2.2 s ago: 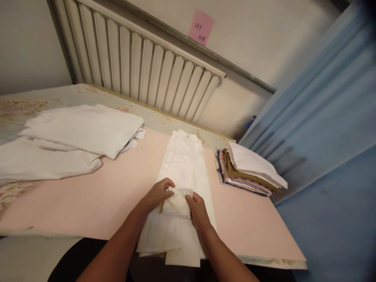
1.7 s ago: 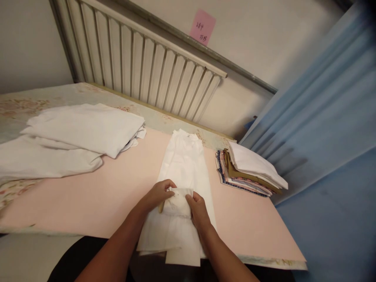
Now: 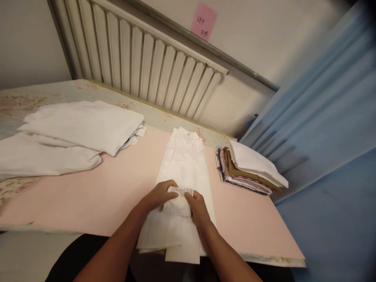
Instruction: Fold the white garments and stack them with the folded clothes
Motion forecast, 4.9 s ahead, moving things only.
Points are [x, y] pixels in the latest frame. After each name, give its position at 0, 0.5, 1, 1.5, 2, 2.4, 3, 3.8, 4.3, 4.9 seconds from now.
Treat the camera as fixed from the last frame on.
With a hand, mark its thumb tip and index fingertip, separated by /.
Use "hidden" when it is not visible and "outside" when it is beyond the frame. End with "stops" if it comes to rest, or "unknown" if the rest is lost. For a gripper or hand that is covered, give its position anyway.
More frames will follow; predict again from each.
left hand: [178, 194]/[177, 192] [178, 189]/[175, 192] [176, 188]/[176, 187] [174, 187]/[176, 185] [175, 185]/[176, 185] [176, 189]/[177, 184] stops

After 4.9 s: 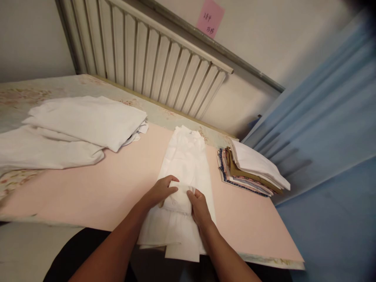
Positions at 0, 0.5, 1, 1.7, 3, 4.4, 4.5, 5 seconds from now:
left hand: [177, 188]/[178, 183] [177, 188]/[178, 183] [176, 188]/[178, 183] [176, 189]/[178, 183] [176, 189]/[178, 185] [176, 179]/[179, 184] [175, 177]/[179, 184] [177, 186]/[177, 187]

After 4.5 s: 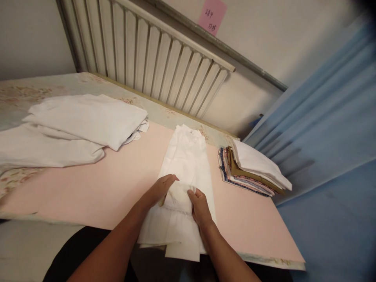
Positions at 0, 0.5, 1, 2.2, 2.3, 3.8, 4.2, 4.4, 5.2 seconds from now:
white shirt folded lengthwise: [182, 185] [181, 185] [185, 185] [194, 190] [192, 188] stops
left hand: [176, 176]/[179, 183] [177, 185]/[178, 186] [176, 186]/[177, 187] [179, 207]/[178, 194] [184, 207]/[184, 193] stops
right hand: [189, 190]/[184, 188] [189, 190]/[184, 189] [188, 191]/[183, 189] [194, 227]/[188, 215] [190, 228]/[186, 212] [207, 217]/[203, 213] [207, 214]/[205, 215] [206, 218]/[206, 214] [203, 212]/[203, 213]

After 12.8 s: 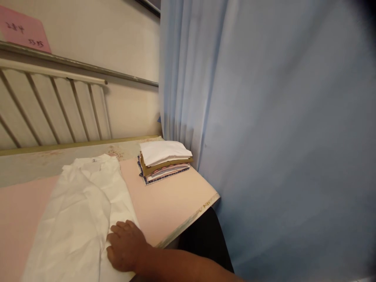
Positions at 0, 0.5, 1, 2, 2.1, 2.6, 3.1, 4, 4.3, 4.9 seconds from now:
right hand: [107, 250]/[110, 240] [108, 251]/[110, 239] [107, 252]/[107, 241] [108, 254]/[103, 243] [108, 254]/[103, 243] [92, 268]/[86, 249] [95, 266]/[89, 250] [96, 264]/[90, 251] unknown

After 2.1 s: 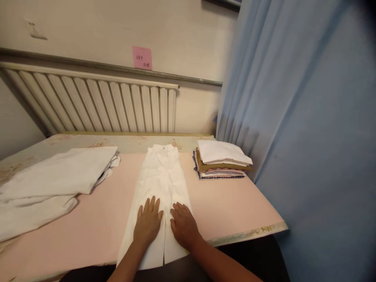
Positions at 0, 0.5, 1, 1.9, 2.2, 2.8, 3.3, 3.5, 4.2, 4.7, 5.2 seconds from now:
right hand: [172, 220]/[169, 211] [163, 224]/[161, 209] stops

